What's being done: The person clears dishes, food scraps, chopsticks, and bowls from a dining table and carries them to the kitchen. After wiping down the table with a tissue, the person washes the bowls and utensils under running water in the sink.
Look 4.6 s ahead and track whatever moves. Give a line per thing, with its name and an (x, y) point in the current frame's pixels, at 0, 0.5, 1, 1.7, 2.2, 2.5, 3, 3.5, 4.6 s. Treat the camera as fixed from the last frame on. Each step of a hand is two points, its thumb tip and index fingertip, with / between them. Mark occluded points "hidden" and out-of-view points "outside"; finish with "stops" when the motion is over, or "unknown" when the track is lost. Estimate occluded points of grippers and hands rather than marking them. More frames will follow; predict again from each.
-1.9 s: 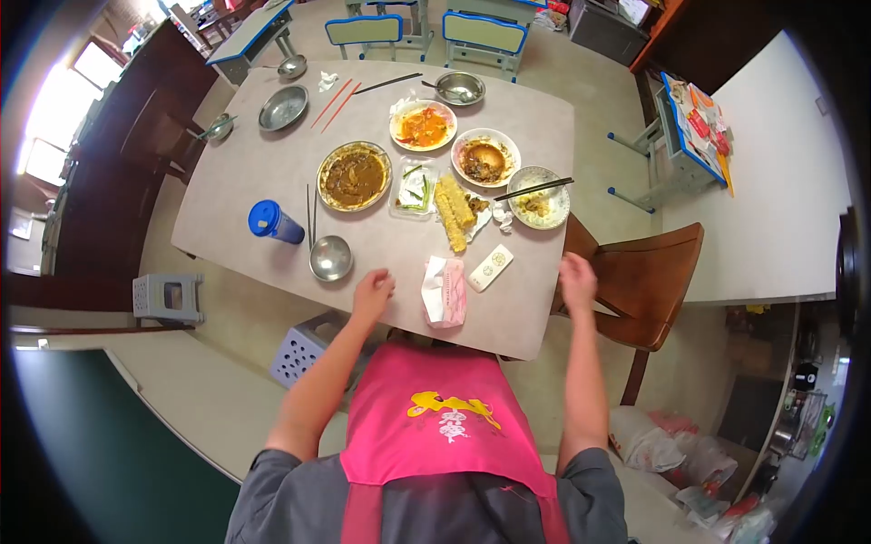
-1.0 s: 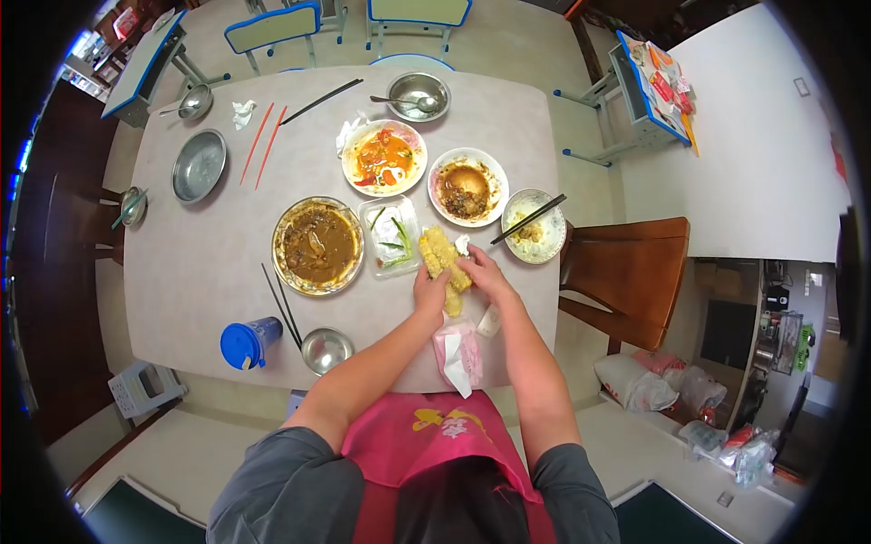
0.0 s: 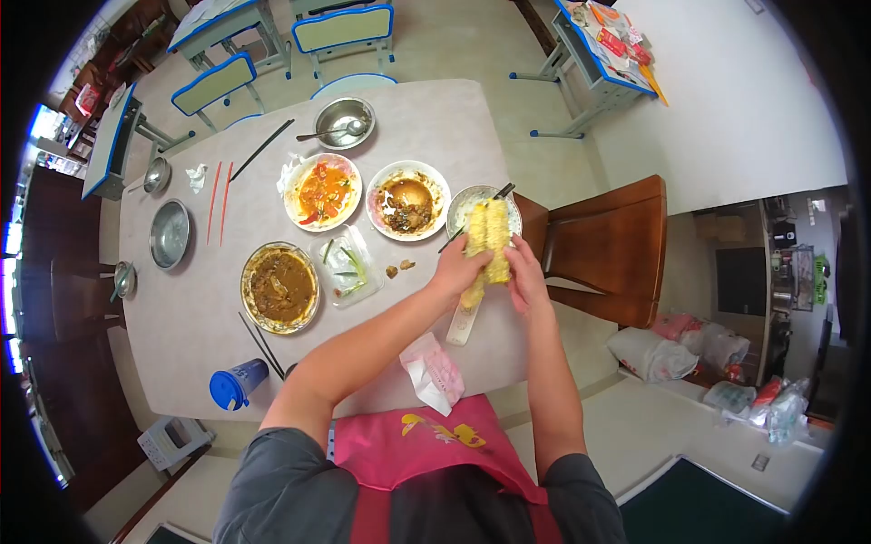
eaten corn cobs: (486, 245) (485, 219) (479, 229) (479, 229) (479, 229) (479, 229) (479, 229) (479, 229) (484, 235)
crumpled white tissue: (469, 242) (512, 226) (512, 229) (512, 229) (512, 229) (512, 229) (512, 229) (512, 229) (519, 234)
pair of black chopsticks: (493, 203) (493, 203) (432, 140) (435, 137) (417, 278) (455, 289) (418, 251) (423, 297) (523, 257)
left hand: (492, 253)/(486, 240) (485, 242)/(476, 227) (403, 144)/(402, 133) (437, 139)/(435, 133) (450, 298)/(456, 282) (423, 339)/(422, 312) (377, 408)/(365, 391) (366, 405)/(354, 390) (295, 327)/(278, 322)
right hand: (506, 249)/(508, 236) (506, 237)/(507, 231) (516, 245)/(516, 242) (529, 271)/(531, 263) (462, 297)/(465, 267) (459, 311)/(460, 307) (417, 268)/(413, 262) (406, 295)/(409, 308) (496, 260)/(497, 261)

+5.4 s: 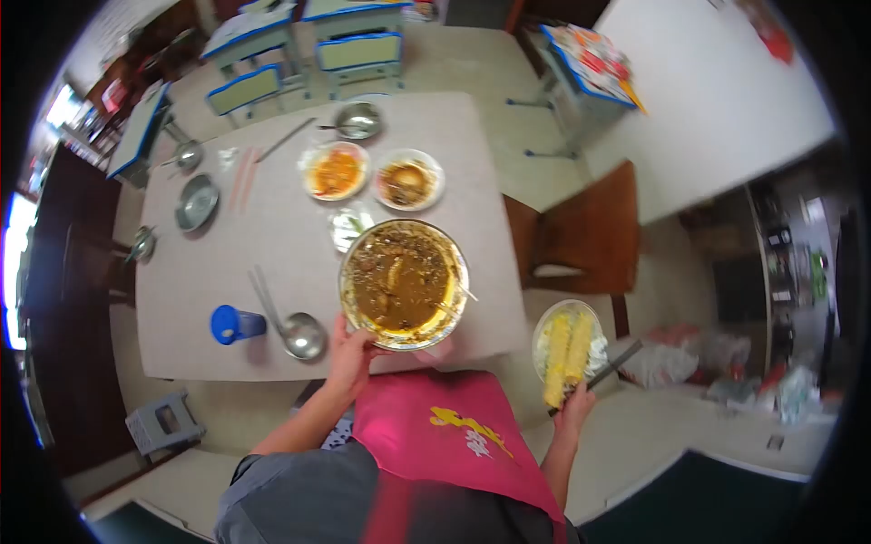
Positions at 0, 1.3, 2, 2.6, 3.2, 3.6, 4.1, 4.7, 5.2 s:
eaten corn cobs: (566, 354) (734, 321) (766, 283) (777, 287) (785, 324) (782, 353) (774, 405) (761, 452) (753, 480)
crumpled white tissue: (597, 354) (744, 331) (772, 292) (783, 297) (789, 331) (787, 358) (779, 410) (765, 456) (756, 485)
pair of black chopsticks: (602, 373) (739, 347) (770, 302) (779, 303) (785, 337) (783, 363) (774, 414) (760, 460) (751, 489)
white patterned bowl: (569, 345) (735, 318) (766, 281) (778, 287) (786, 324) (783, 355) (775, 406) (761, 453) (754, 480)
large bowl of brown sauce: (404, 284) (729, 259) (755, 241) (774, 248) (783, 291) (788, 331) (782, 383) (771, 440) (759, 459)
left hand: (374, 334)/(363, 309) (723, 254)/(721, 246) (753, 235)/(751, 232) (774, 237)/(772, 236) (784, 279)/(783, 280) (790, 318)/(789, 321) (786, 371)/(784, 374) (775, 430)/(773, 432) (762, 453)/(761, 453)
right hand: (581, 378)/(573, 381) (731, 342)/(728, 342) (765, 297)/(763, 297) (776, 296)/(774, 295) (782, 329)/(782, 327) (781, 355)/(781, 352) (774, 406)/(774, 403) (760, 452)/(761, 450) (751, 482)/(751, 480)

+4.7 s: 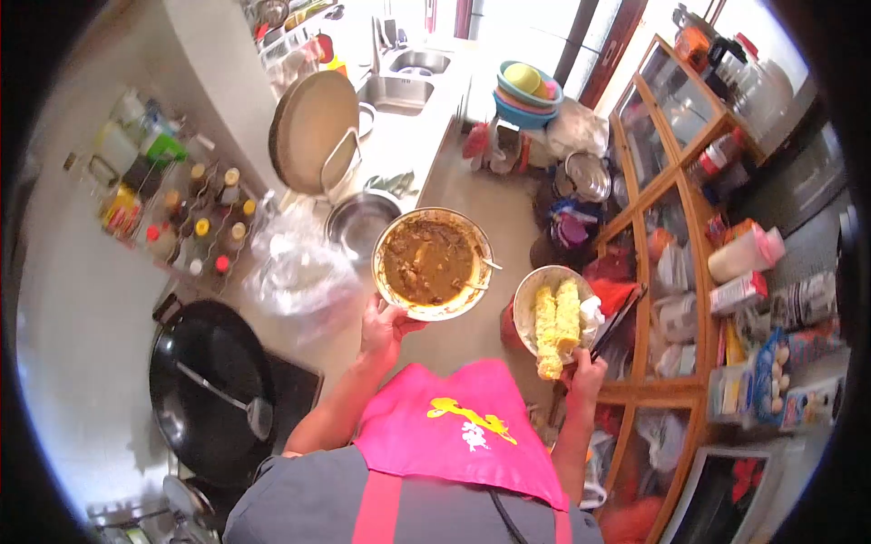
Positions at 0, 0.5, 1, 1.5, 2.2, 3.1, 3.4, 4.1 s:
eaten corn cobs: (557, 325) (539, 172) (485, 119) (439, 101) (432, 103) (312, 251) (323, 276) (324, 306)
crumpled white tissue: (591, 314) (559, 145) (492, 89) (436, 73) (430, 75) (277, 212) (287, 247) (292, 285)
pair of black chopsticks: (610, 326) (573, 145) (505, 84) (446, 63) (438, 66) (288, 188) (290, 223) (274, 281)
white patterned bowl: (555, 311) (534, 150) (475, 101) (430, 88) (427, 90) (297, 240) (308, 268) (314, 303)
large bowl of brown sauce: (433, 264) (423, 157) (403, 145) stops
gray-green dishcloth: (391, 184) (391, 184) (391, 184) (378, 179) (358, 188) stops
clear plastic scrap bag: (299, 269) (299, 269) (299, 269) (299, 269) (299, 269) (299, 269) (299, 269) (283, 290)
left hand: (402, 306)/(396, 286) (421, 180)/(410, 176) (409, 161)/(398, 164) (404, 167)/(385, 168) (396, 150)/(380, 149) (305, 271)/(287, 284) (325, 306)/(307, 317) (333, 329)/(317, 342)
right hand: (578, 348)/(573, 357) (560, 169)/(559, 176) (500, 104)/(501, 109) (454, 81)/(459, 83) (447, 80)/(454, 81) (315, 199)/(326, 204) (310, 220)/(330, 231) (300, 271)/(284, 257)

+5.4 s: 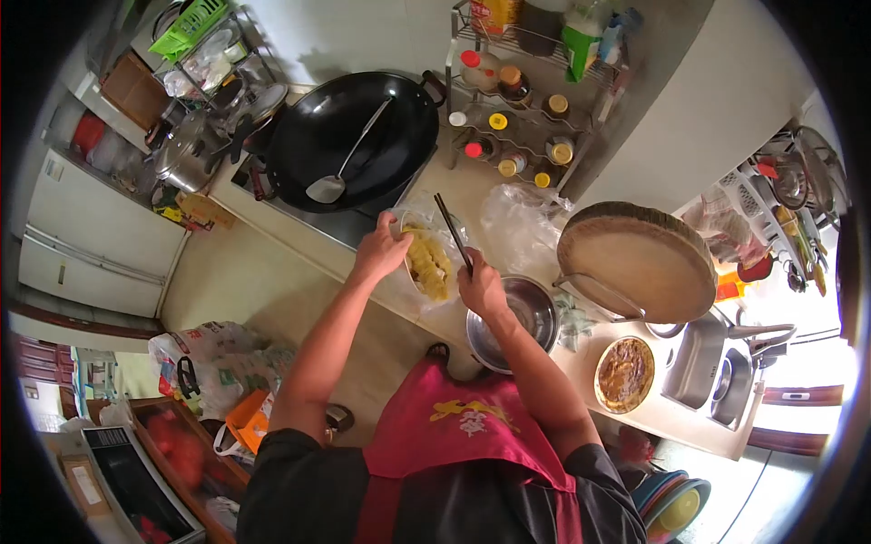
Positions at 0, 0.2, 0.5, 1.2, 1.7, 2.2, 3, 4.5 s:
pair of black chopsticks: (455, 235) (461, 241) (448, 264) (432, 286) (445, 286) (493, 316) (707, 434) (726, 385)
white patterned bowl: (419, 256) (419, 251) (415, 251) (397, 253) (379, 256) (427, 294) (687, 416) (712, 359)
left hand: (407, 235)/(392, 220) (407, 232)/(396, 212) (402, 226)/(392, 209) (384, 228)/(375, 215) (357, 237)/(352, 226) (383, 297)/(389, 272) (675, 417)/(675, 394) (710, 368)/(699, 355)
right hand: (465, 270)/(470, 250) (471, 274)/(478, 255) (465, 301)/(461, 279) (443, 313)/(435, 304) (457, 312)/(449, 304) (500, 356)/(502, 341) (694, 441)/(685, 438) (726, 404)/(727, 395)

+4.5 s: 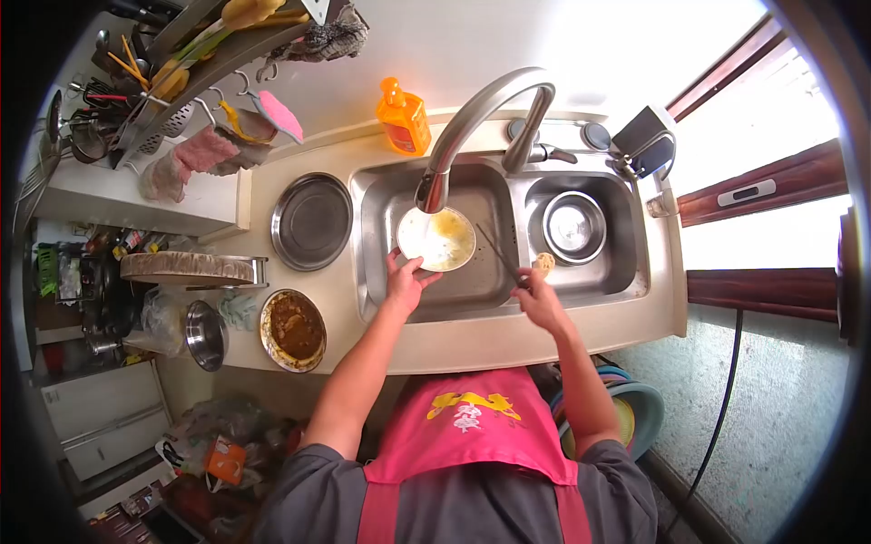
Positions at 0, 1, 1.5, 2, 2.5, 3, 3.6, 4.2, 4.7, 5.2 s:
pair of black chopsticks: (501, 258) (464, 270) (534, 179) (519, 181) (490, 271) (568, 260) (490, 279) (426, 295) (373, 338) hidden
white patterned bowl: (437, 238) (437, 261) (436, 235) (440, 257) (443, 278) (516, 253) (573, 233) (568, 235) (568, 235) hidden
left hand: (422, 259)/(405, 246) (411, 267)/(405, 258) (417, 256)/(403, 234) (420, 254)/(412, 248) (413, 279)/(412, 276) (482, 269)/(474, 246) (391, 336)/(386, 321) (335, 386)/(341, 373) (223, 443)/(225, 434) (182, 427)/(188, 422)
right hand: (517, 290)/(520, 271) (496, 275)/(487, 266) (566, 181)/(565, 177) (555, 201)/(558, 198) (488, 286)/(488, 299) (551, 281)/(553, 294) (581, 252)/(577, 262) (434, 319)/(444, 318) (382, 364)/(395, 357) (285, 337)/(291, 328)

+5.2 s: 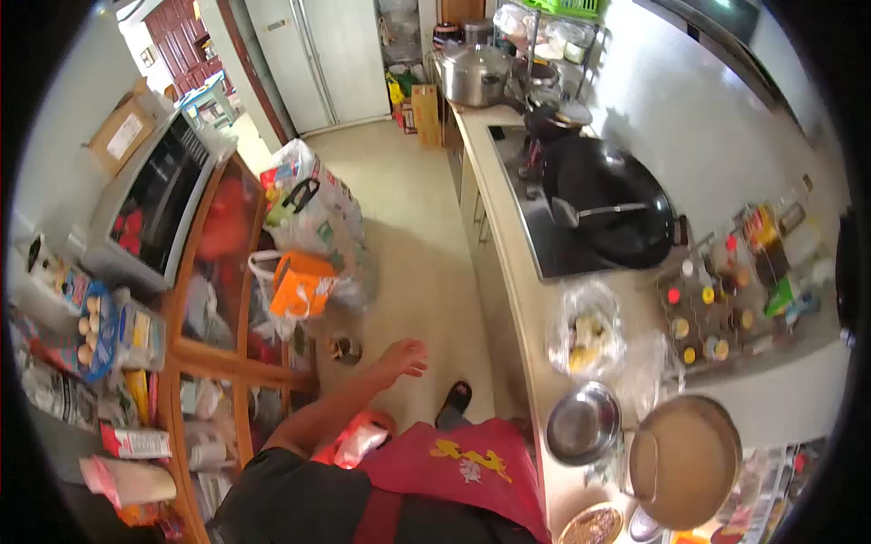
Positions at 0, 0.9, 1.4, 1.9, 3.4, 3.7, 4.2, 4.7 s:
left hand: (424, 349)/(425, 345) (355, 84)/(361, 83) (304, 99)/(303, 103) (277, 76)/(275, 82) (127, 159)/(126, 161) (159, 153)/(155, 158) (137, 171)/(133, 178) (119, 172)/(118, 175)
right hand: (577, 516)/(585, 520) (442, 201)/(445, 209) (420, 115)/(422, 120) (369, 90)/(373, 93) (202, 116)/(203, 118) (171, 116)/(170, 118) (161, 129)/(163, 132) (162, 130)/(165, 130)

